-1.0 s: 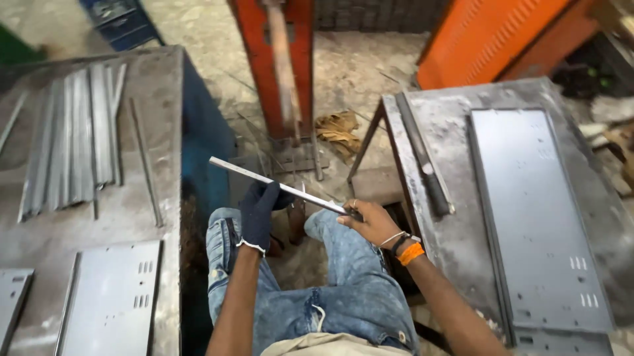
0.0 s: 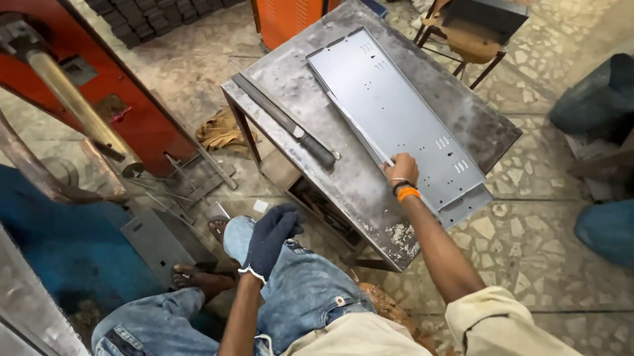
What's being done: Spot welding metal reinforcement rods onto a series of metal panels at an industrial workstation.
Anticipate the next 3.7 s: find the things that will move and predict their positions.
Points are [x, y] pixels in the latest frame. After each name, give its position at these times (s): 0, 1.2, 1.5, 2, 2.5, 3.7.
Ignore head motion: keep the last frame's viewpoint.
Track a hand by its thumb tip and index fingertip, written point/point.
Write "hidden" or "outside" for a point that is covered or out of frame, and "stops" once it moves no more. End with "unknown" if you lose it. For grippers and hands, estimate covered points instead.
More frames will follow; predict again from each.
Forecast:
thin metal reinforcement rod: [361, 132] [429, 120] [426, 116] [417, 126] [382, 126] [413, 82]
grey vented metal panel: [394, 117] [394, 117] [394, 117] [383, 115] [379, 105] [316, 130]
left hand: [290, 216]/[296, 209] [390, 211]/[374, 187] [376, 188]/[361, 175] [369, 192]/[359, 184] [388, 151]/[379, 145] [308, 158]/[303, 156]
right hand: [383, 165]/[388, 163] [431, 133]/[434, 124] [429, 129]/[434, 122] [423, 132]/[427, 129] [406, 144]/[399, 133] [416, 125]/[411, 129]

